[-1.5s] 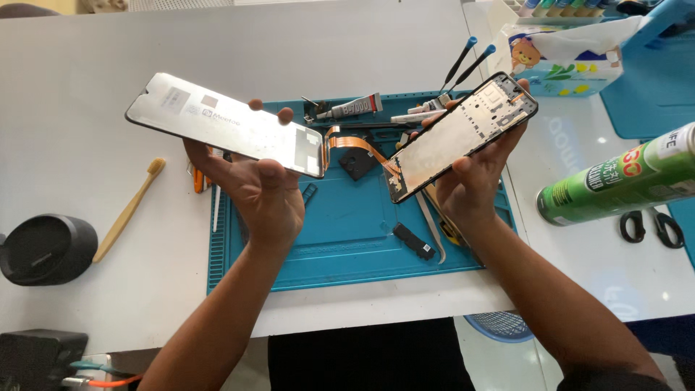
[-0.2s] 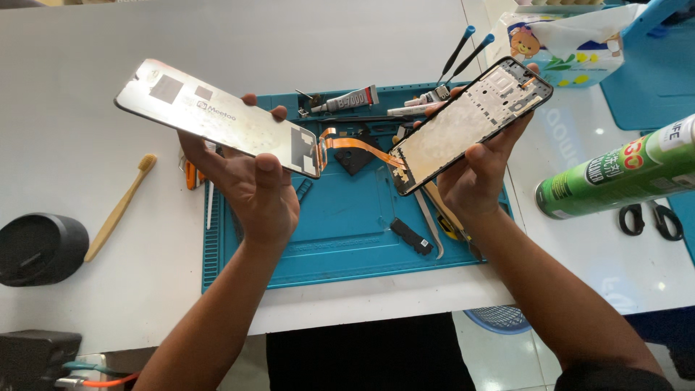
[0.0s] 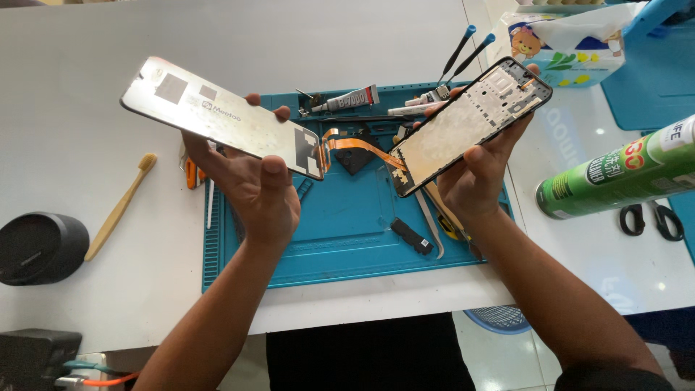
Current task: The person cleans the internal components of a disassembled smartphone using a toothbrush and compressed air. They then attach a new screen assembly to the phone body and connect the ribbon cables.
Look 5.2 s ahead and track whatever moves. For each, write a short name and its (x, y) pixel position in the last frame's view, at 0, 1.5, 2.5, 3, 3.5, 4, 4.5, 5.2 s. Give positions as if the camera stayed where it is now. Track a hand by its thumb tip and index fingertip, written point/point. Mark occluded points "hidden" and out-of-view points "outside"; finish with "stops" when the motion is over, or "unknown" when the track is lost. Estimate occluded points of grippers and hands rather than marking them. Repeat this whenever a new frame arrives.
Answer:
phone screen assembly with orange ribbon cable: (224, 117) (307, 130) (326, 135) (327, 136) (327, 135) (328, 135) (324, 136) (330, 137)
smartphone body with battery: (469, 127) (441, 146) (439, 149) stops
left hand: (274, 168)/(193, 123) (347, 206)/(296, 128) (360, 216)/(326, 139) (362, 215)/(333, 138) stops
right hand: (469, 155)/(526, 85) (437, 185)/(496, 97) (436, 194)/(492, 103) (434, 191)/(492, 107) (431, 196)/(489, 105) stops

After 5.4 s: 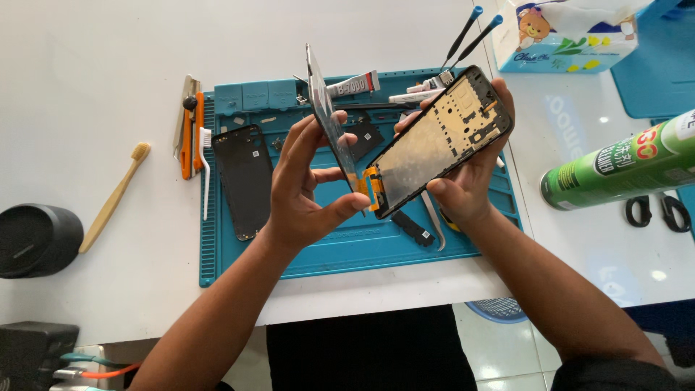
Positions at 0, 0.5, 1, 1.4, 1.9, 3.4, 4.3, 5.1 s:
phone screen assembly with orange ribbon cable: (330, 125) (343, 126) (351, 128) (360, 126) (359, 126) (390, 147) (399, 152) (399, 152)
smartphone body with battery: (439, 142) (434, 144) (432, 144) (433, 145) (431, 147) (423, 154) (415, 160) (410, 159)
left hand: (364, 206)/(333, 126) (368, 208)/(332, 125) (373, 211)/(343, 127) (374, 211)/(348, 130) (373, 213)/(347, 131) (391, 222)/(382, 150) (395, 220)/(392, 157) (398, 218)/(396, 157)
right hand: (434, 191)/(494, 93) (429, 194)/(489, 96) (425, 193)/(486, 96) (427, 195)/(484, 99) (423, 197)/(481, 102) (409, 202)/(457, 108) (405, 204)/(439, 110) (403, 202)/(435, 103)

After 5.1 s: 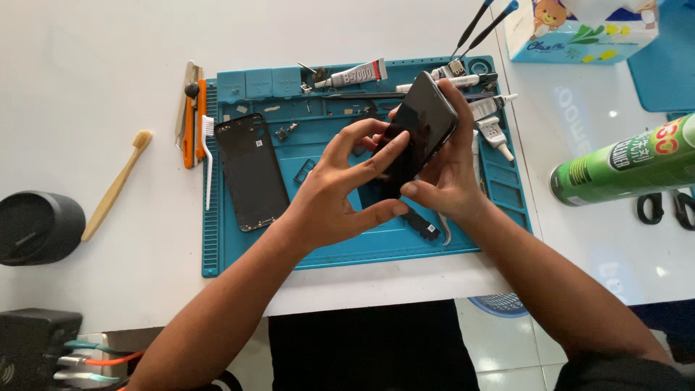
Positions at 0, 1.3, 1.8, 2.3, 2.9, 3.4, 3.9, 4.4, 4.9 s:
phone screen assembly with orange ribbon cable: (408, 141) (398, 131) (401, 132) (416, 119) (399, 110) hidden hidden hidden hidden
smartphone body with battery: (419, 149) (403, 136) (404, 137) (417, 122) (396, 105) (397, 114) (402, 116) (399, 159) (373, 138)
left hand: (405, 210)/(405, 146) (396, 190)/(389, 132) (403, 195)/(388, 125) (356, 153)/(357, 141) (343, 146)/(341, 137) (340, 140)/(344, 141) (375, 164)/(380, 163) (350, 142)/(368, 137) (365, 152)/(368, 136)
right hand: (411, 193)/(446, 90) (427, 131)/(437, 85) (447, 108)/(438, 103) (473, 94)/(467, 87) (453, 96)/(444, 85) (487, 90)/(437, 76) (462, 107)/(460, 77) (438, 127)/(426, 89) (395, 140)/(387, 126)

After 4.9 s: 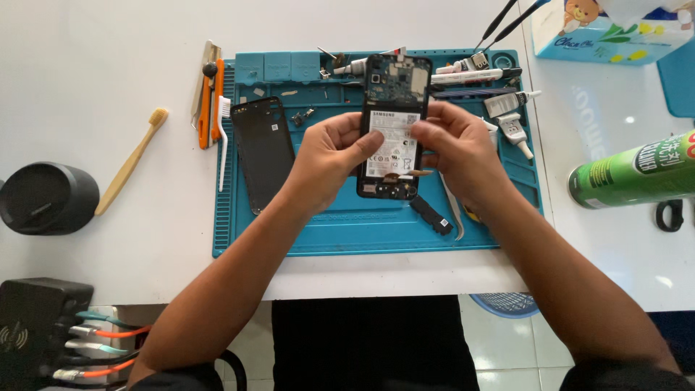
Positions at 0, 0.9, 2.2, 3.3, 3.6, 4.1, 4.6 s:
smartphone body with battery: (394, 127) (362, 164) (372, 187) stops
left hand: (386, 140)/(389, 125) (356, 179)/(336, 158) (360, 196)/(341, 172) (361, 194)/(345, 172) (353, 197)/(345, 180) (373, 233)/(370, 177) (375, 252)/(362, 180)
right hand: (418, 130)/(409, 115) (394, 179)/(389, 144) (393, 197)/(392, 190) (398, 200)/(397, 172) (406, 209)/(398, 180) (406, 231)/(395, 224) (401, 236)/(390, 230)

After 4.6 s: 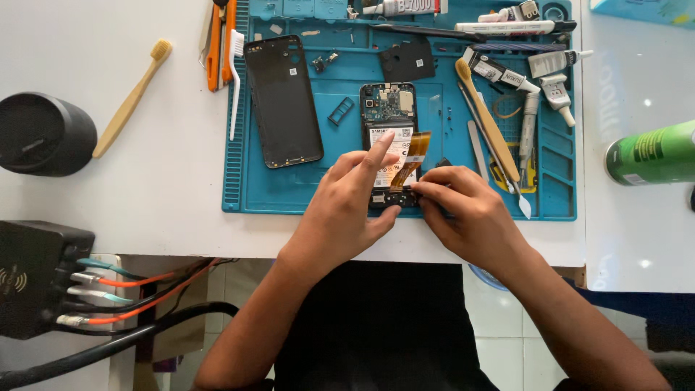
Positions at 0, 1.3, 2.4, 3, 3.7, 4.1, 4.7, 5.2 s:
small charging port circuit board: (325, 62) (325, 62) (325, 62) (325, 62) (328, 64) (340, 79) (397, 204) (403, 199)
left hand: (395, 216)/(392, 137) (352, 133)/(334, 117) (280, 148)/(243, 121) (314, 83)/(312, 74) (334, 75)/(319, 63) (341, 93)/(331, 83) (390, 216)/(387, 208) (395, 212)/(394, 206)
right hand: (426, 201)/(415, 194) (494, 189)/(497, 180) (475, 194)/(485, 183) (493, 192)/(496, 186) (501, 191)/(500, 187) stops

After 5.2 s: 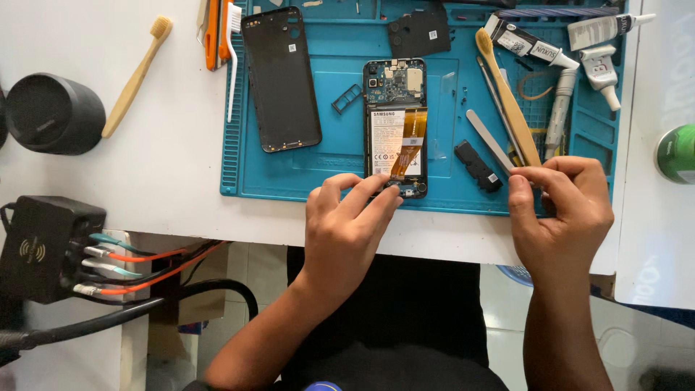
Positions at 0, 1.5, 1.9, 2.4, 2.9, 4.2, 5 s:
left hand: (397, 202)/(395, 196) (382, 203)/(389, 192) (378, 204)/(384, 193) (380, 203)/(377, 189) (377, 206)/(372, 191) (372, 209)/(368, 194) (390, 207)/(391, 189)
right hand: (519, 180)/(518, 177) (519, 180)/(517, 176) (516, 181)/(518, 176) (447, 208)/(447, 200) (417, 210)/(413, 192) (414, 209)/(422, 195) (407, 214)/(408, 208)

